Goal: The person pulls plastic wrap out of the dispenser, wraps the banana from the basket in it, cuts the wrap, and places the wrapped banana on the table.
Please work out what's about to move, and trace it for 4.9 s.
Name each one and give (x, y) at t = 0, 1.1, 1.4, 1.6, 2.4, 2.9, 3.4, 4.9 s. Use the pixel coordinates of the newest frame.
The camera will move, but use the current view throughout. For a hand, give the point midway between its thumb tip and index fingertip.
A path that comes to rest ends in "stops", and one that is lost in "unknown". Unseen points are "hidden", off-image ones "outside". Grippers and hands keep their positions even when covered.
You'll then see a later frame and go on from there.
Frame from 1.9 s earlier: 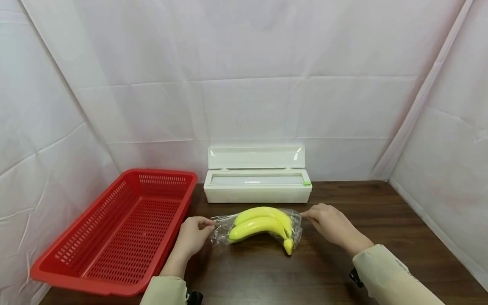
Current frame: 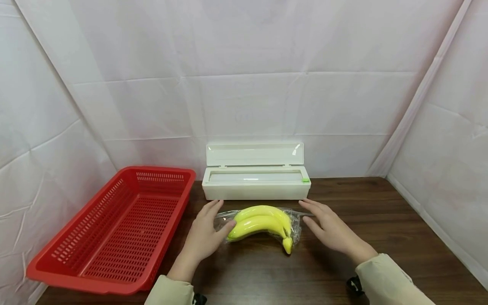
sheet of clear plastic wrap: (258, 224) (258, 223) (258, 222) (257, 222) (258, 223) (258, 225) (255, 226) (250, 214)
left hand: (236, 209) (260, 220) (260, 219) (260, 219) (257, 212) (256, 210) (253, 205) (267, 211)
right hand: (305, 207) (285, 223) (286, 221) (286, 221) (284, 213) (282, 205) (277, 200) (291, 190)

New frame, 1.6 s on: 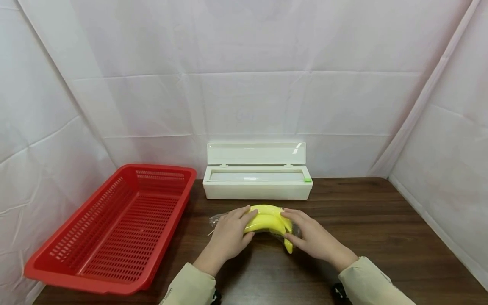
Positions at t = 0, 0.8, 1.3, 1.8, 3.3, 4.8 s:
sheet of clear plastic wrap: (258, 222) (260, 222) (259, 225) (256, 226) (251, 214) (251, 214)
left hand: (261, 219) (259, 212) (258, 210) (254, 205) (268, 211) (267, 211)
right hand: (287, 221) (286, 213) (284, 205) (279, 200) (293, 190) (291, 201)

